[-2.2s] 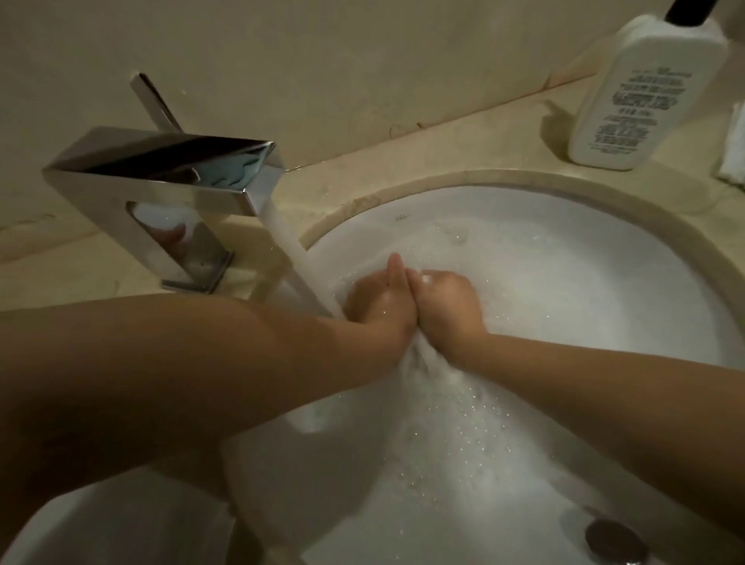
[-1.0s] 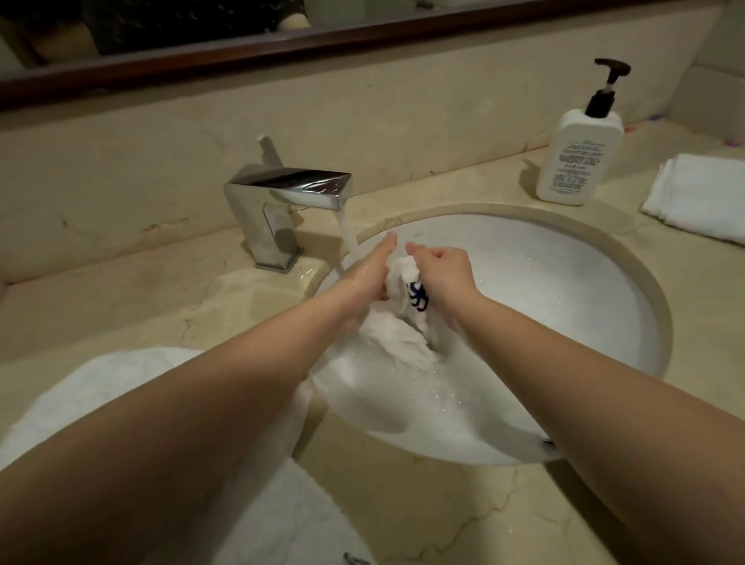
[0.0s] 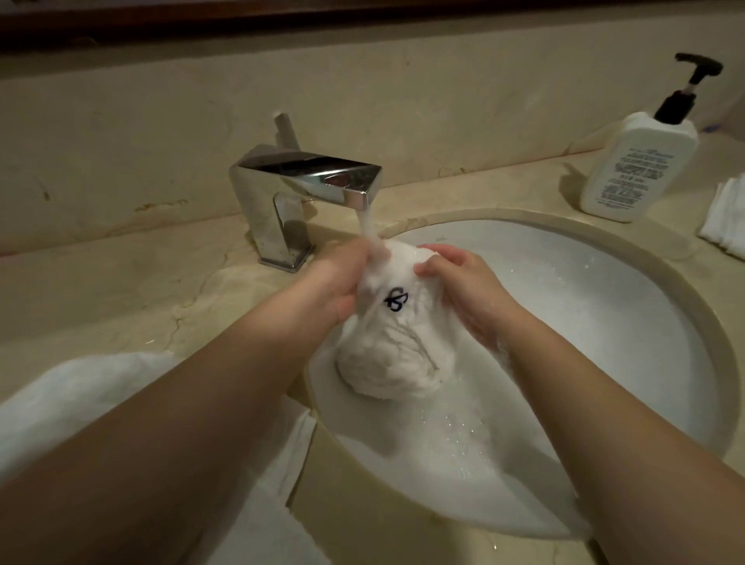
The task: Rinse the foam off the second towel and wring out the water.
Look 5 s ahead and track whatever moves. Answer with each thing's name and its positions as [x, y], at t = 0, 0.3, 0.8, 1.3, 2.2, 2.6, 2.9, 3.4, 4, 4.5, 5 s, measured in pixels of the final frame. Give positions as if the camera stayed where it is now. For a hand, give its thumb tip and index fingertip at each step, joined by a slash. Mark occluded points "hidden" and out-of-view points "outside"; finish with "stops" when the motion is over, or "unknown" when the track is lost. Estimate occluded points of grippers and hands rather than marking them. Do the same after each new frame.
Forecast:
white towel with dark embroidered logo: [396, 324] [401, 323] [407, 315] [406, 319] [398, 314] [397, 327] [404, 312] [394, 302] [401, 298] [401, 294] [404, 289]
left hand: [385, 256]/[392, 255] [429, 258]/[410, 273] [395, 244]/[406, 231] [398, 216]/[379, 231] [413, 246]/[425, 274] [398, 249]/[411, 271] [396, 236]/[428, 274] [384, 233]/[402, 248] [405, 228]/[429, 258] [375, 198]/[434, 243] [391, 205]/[416, 240]
right hand: [412, 262]/[407, 260] [424, 242]/[425, 251] [428, 248]/[405, 266] [430, 237]/[424, 256] [425, 232]/[396, 249] [388, 270]/[385, 297] [405, 231]/[388, 262] [403, 237]/[368, 283] [420, 220]/[385, 262] [399, 243]/[389, 259] [418, 224]/[379, 255]

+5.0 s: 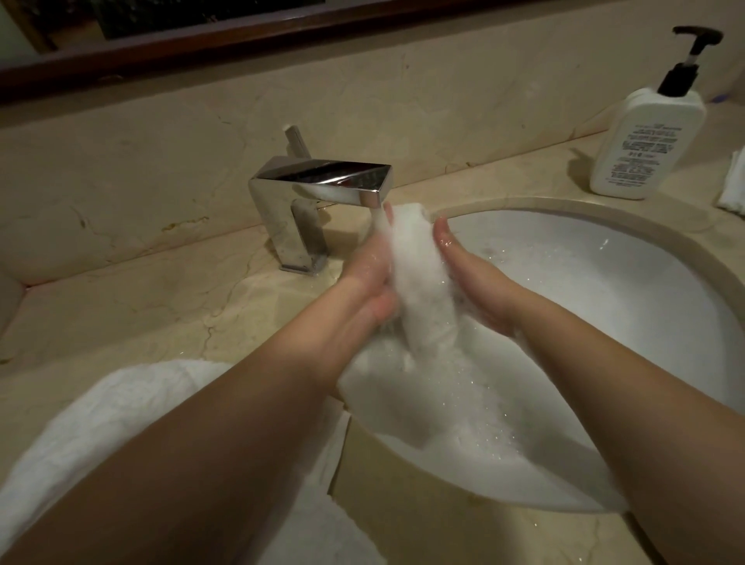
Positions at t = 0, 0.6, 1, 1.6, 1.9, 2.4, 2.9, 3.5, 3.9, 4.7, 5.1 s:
white towel with dark embroidered logo: [421, 283] [424, 292] [404, 262] [409, 254] [411, 257] [416, 270] [420, 276] [447, 294] [412, 296] [439, 297] [426, 304]
left hand: [402, 203]/[430, 235] [432, 212]/[461, 245] [394, 208]/[416, 234] [429, 220]/[431, 242] [433, 246]/[445, 256] [431, 246]/[430, 253] [426, 207]/[415, 244] [440, 210]/[444, 234] [423, 205]/[416, 254] [430, 206]/[432, 242] [391, 193]/[420, 248]
right hand: [431, 218]/[395, 252] [424, 203]/[403, 244] [396, 259]/[386, 283] [407, 243]/[422, 291] [437, 227]/[436, 241] [438, 237]/[414, 261] [436, 223]/[416, 280] [443, 242]/[428, 254] [421, 226]/[412, 251] [471, 210]/[441, 243] [437, 215]/[424, 231]

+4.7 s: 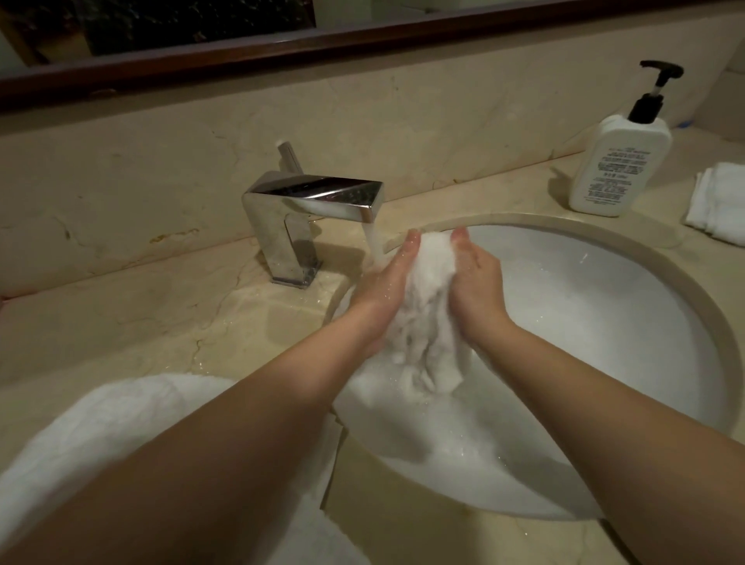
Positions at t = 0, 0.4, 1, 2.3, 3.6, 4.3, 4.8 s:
white towel with dark embroidered logo: [428, 309] [416, 316] [427, 331] [427, 342] [413, 346] [430, 339] [428, 340]
left hand: [420, 221]/[421, 255] [382, 208]/[409, 261] [407, 214]/[428, 267] [403, 205]/[429, 258] [382, 207]/[416, 254] [419, 218]/[429, 253] [457, 231]/[450, 250]
right hand: [459, 225]/[430, 256] [426, 230]/[414, 244] [450, 245]/[437, 264] [446, 237]/[422, 244] [406, 228]/[409, 277] [449, 231]/[457, 268] [448, 218]/[437, 248]

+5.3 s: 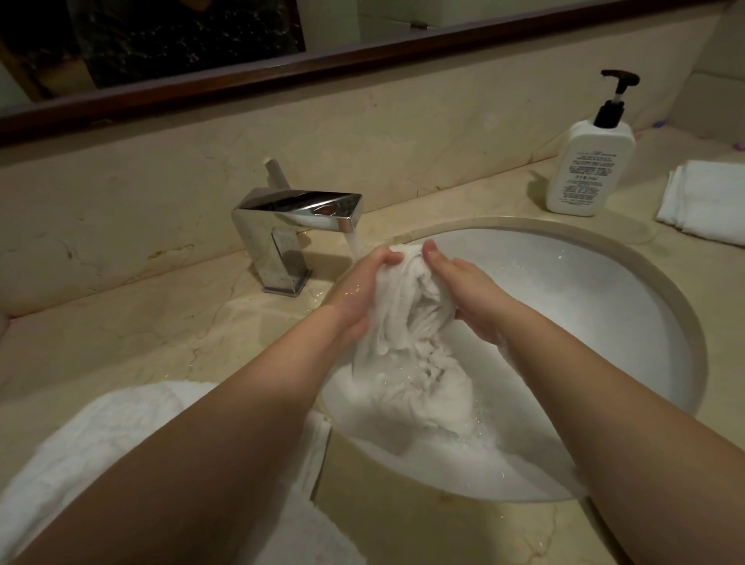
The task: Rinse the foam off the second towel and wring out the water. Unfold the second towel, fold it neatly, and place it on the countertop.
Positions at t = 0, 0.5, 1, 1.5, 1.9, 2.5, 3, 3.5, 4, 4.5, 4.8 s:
white towel with dark embroidered logo: [414, 335] [416, 335] [404, 332] [402, 323] [399, 326] [428, 327] [561, 262] [610, 227] [590, 259] [579, 280] [566, 309]
left hand: [411, 258]/[419, 269] [421, 250]/[405, 260] [354, 243]/[384, 264] [340, 251]/[369, 263] [350, 257]/[373, 267] [383, 244]/[427, 254] [605, 198]/[555, 195] [696, 52]/[648, 118] [591, 77]/[616, 133] [506, 125]/[562, 172] [533, 141]/[591, 201]
right hand: [418, 236]/[409, 275] [427, 197]/[401, 240] [335, 131]/[319, 179] [304, 134]/[283, 186] [312, 136]/[279, 189] [432, 279]/[430, 288] [548, 95]/[531, 160] [731, 48]/[661, 120] [649, 108]/[534, 174] [583, 195]/[539, 219] [579, 192]/[519, 228]

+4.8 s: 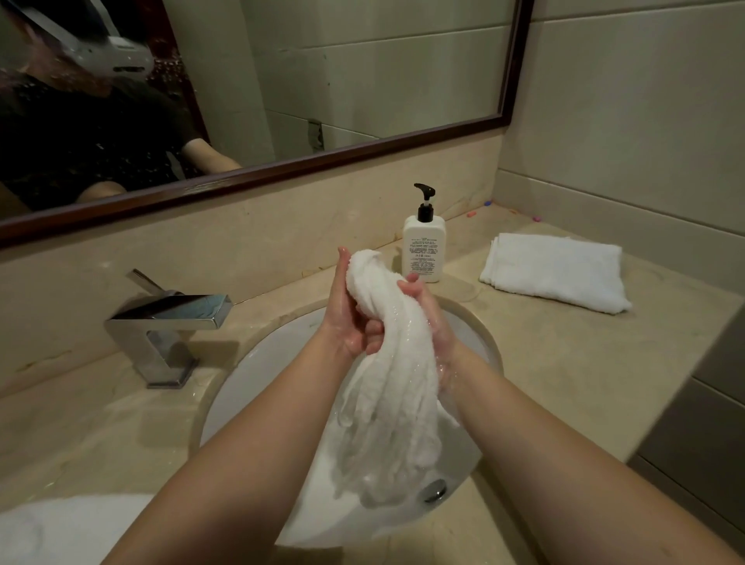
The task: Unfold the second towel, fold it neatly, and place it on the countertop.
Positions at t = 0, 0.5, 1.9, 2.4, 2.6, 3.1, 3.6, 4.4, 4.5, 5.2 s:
white towel with dark embroidered logo: [398, 367] [409, 383] [408, 387] [421, 375] [416, 381] [409, 384] [417, 384] [400, 384] [398, 383] [377, 379]
left hand: [356, 244]/[411, 280] [412, 286]/[394, 295] [402, 283]/[407, 283] [391, 258]/[419, 267] [393, 258]/[412, 251] [386, 281]/[400, 282] [397, 259]/[409, 286] [384, 271]/[390, 294] [380, 274]/[386, 296] [397, 320]/[408, 334]
right hand: [383, 282]/[356, 308] [378, 316]/[377, 338] [407, 293]/[396, 335] [398, 304]/[385, 328] [396, 298]/[375, 321] [412, 293]/[392, 340] [392, 311]/[388, 343] [414, 300]/[389, 336] [412, 300]/[387, 341] [371, 282]/[372, 319]

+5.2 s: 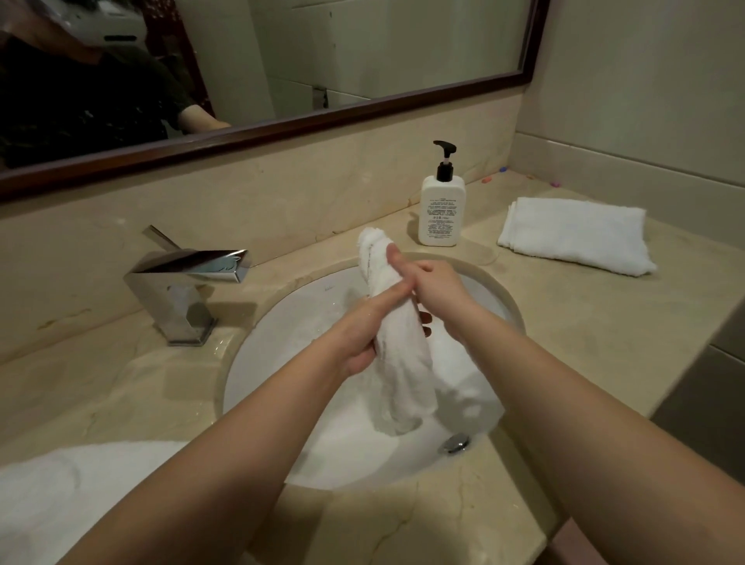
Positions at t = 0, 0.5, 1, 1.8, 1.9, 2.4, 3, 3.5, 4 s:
white towel with dark embroidered logo: [399, 335] [374, 326] [372, 328] [361, 325] [356, 320] [360, 325] [357, 321] [347, 312] [366, 315]
left hand: [422, 275]/[429, 292] [345, 258]/[373, 266] [353, 268]/[361, 276] [356, 262]/[359, 276] [361, 267]/[359, 279] [361, 257]/[361, 269] [353, 251]/[353, 267] [353, 266]/[344, 278] [380, 261]/[399, 289]
right hand: [392, 239]/[392, 277] [363, 270]/[338, 297] [353, 306]/[352, 316] [364, 270]/[342, 296] [362, 276]/[347, 306] [340, 301]/[339, 319] [355, 267]/[338, 297] [356, 276]/[352, 328] [375, 275]/[367, 298]

